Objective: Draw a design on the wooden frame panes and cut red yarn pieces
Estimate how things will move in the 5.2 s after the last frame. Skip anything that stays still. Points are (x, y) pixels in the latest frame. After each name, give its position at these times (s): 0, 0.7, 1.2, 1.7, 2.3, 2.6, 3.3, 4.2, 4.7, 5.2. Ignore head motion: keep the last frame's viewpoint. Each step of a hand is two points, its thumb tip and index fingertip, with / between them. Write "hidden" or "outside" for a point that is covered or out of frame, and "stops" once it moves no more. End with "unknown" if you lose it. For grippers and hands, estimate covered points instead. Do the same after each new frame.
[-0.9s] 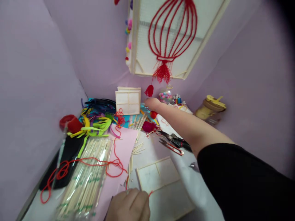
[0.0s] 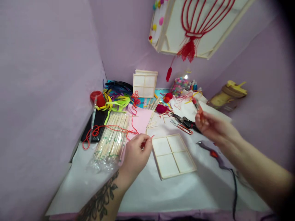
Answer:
long red yarn strand: (114, 127) (119, 130) (120, 130) (120, 130) (119, 130) (118, 130) (122, 129) (120, 131) (118, 131) (113, 130)
red lighter: (197, 106) (181, 147) (168, 147) (168, 145) (167, 144) (166, 146) (203, 150) (201, 147) (187, 127) (160, 103)
left hand: (149, 140)/(151, 144) (159, 150)/(161, 151) (157, 147)/(158, 149) (157, 146)/(158, 148) (158, 148)/(159, 149) (158, 148)/(160, 150) (161, 171)/(166, 167) (157, 144)/(155, 146) (155, 143)/(154, 146) (149, 137)/(148, 141)
right hand: (198, 115)/(194, 114) (182, 150)/(171, 151) (168, 145)/(167, 149) (165, 147)/(171, 145) (164, 147)/(170, 145) (163, 148)/(170, 146) (207, 153)/(202, 145) (208, 145)/(200, 154) (182, 137)/(181, 130) (157, 100)/(158, 98)

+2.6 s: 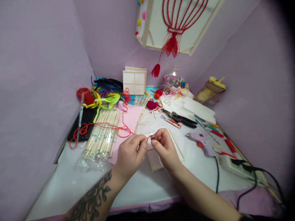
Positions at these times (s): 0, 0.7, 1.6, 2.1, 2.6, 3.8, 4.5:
long red yarn strand: (105, 125) (107, 122) (107, 125) (105, 125) (99, 125) (105, 130) (116, 125)
red lighter: (153, 138) (187, 139) (185, 137) (173, 119) (148, 98) hidden hidden
left hand: (146, 140)/(147, 142) (146, 160)/(149, 155) (144, 137)/(143, 139) (143, 135)/(142, 139) (136, 130)/(136, 135) (152, 143)/(152, 148) (150, 138)/(148, 141)
right hand: (151, 140)/(157, 138) (188, 140)/(186, 134) (190, 133)/(184, 143) (168, 129)/(168, 123) (146, 95)/(147, 94) (154, 143)/(152, 141) (207, 137)/(210, 142)

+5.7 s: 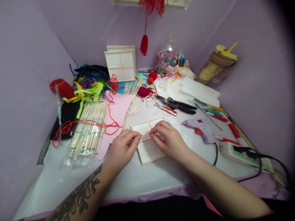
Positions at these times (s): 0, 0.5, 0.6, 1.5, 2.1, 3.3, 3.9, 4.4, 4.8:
left hand: (139, 137)/(142, 139) (134, 132)/(136, 127) (134, 133)/(136, 127) (131, 134)/(134, 129) (134, 136)/(136, 127) (144, 142)/(140, 130) stops
right hand: (153, 134)/(150, 135) (151, 127)/(150, 129) (149, 127)/(148, 129) (152, 127)/(150, 128) (151, 128)/(149, 129) (154, 133)/(150, 130) (155, 128)/(152, 127) (151, 125)/(150, 126) (179, 116)/(178, 117)

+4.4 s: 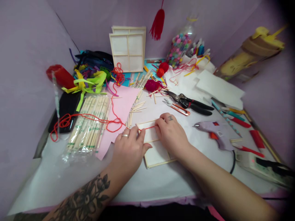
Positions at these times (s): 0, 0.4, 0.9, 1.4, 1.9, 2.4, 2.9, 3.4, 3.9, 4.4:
orange thread snips: (177, 108) (177, 108) (172, 104) (182, 131) (159, 148) (157, 146) (157, 145) (161, 148) (153, 164) (155, 162)
left hand: (147, 144)/(144, 130) (147, 144)/(144, 130) (132, 131)/(135, 127) (135, 131)/(137, 128) (135, 131)/(136, 128) (136, 130)/(136, 130) (138, 131)/(138, 131) (135, 130)/(135, 130) (132, 132)/(132, 137) (135, 141)/(133, 147)
right hand: (158, 124)/(156, 125) (194, 117)/(191, 118) (176, 106)/(176, 107) (178, 127)/(178, 126) (153, 141)/(151, 148) (152, 139)/(149, 146) (150, 139)/(149, 145) (152, 139)/(155, 150) (149, 152)/(141, 163) (150, 153)/(143, 163)

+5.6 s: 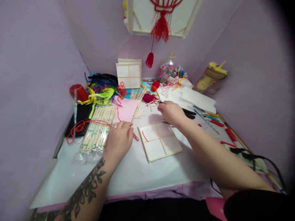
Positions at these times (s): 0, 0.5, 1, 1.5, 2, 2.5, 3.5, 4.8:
red lighter: (147, 80) (147, 80) (147, 80) (147, 80) (147, 80) (150, 88) (163, 128) (152, 134)
short red yarn piece: (144, 136) (143, 132) (140, 129) (129, 123) (120, 120) (117, 118) (139, 129) (145, 133)
left hand: (131, 128)/(133, 125) (129, 129)/(132, 128) (143, 130)/(141, 131) (129, 124)/(130, 127) (121, 120)/(125, 126) (118, 118)/(123, 125) (138, 131)/(138, 135) (141, 135)/(142, 138)
right hand: (159, 111)/(158, 113) (145, 133)/(145, 135) (143, 132)/(144, 135) (144, 119)/(142, 121) (147, 83)/(149, 80) (145, 82)/(146, 79) (156, 133)/(152, 134) (149, 137)/(156, 135)

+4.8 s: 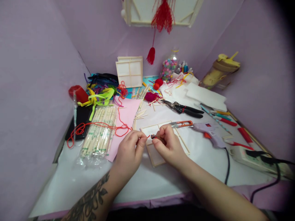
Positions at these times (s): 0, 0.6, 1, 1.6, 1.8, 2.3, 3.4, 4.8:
red lighter: (155, 137) (156, 136) (175, 133) (180, 132) (178, 135) (179, 134) (148, 130) (158, 107)
short red yarn piece: (148, 137) (147, 136) (144, 137) (145, 143) (144, 141) (145, 139) (149, 138) (157, 132)
left hand: (144, 138)/(145, 141) (143, 138)/(145, 140) (138, 138)/(141, 141) (139, 142)/(143, 145) (139, 140)/(142, 144) (139, 139)/(142, 142) (150, 146)/(153, 151) (149, 134)/(153, 135)
right hand: (153, 140)/(161, 137) (152, 140)/(161, 137) (179, 134)/(173, 135) (192, 127)/(175, 135) (191, 131)/(165, 134) (180, 129)/(169, 143) (152, 125)/(152, 128) (162, 129)/(162, 131)

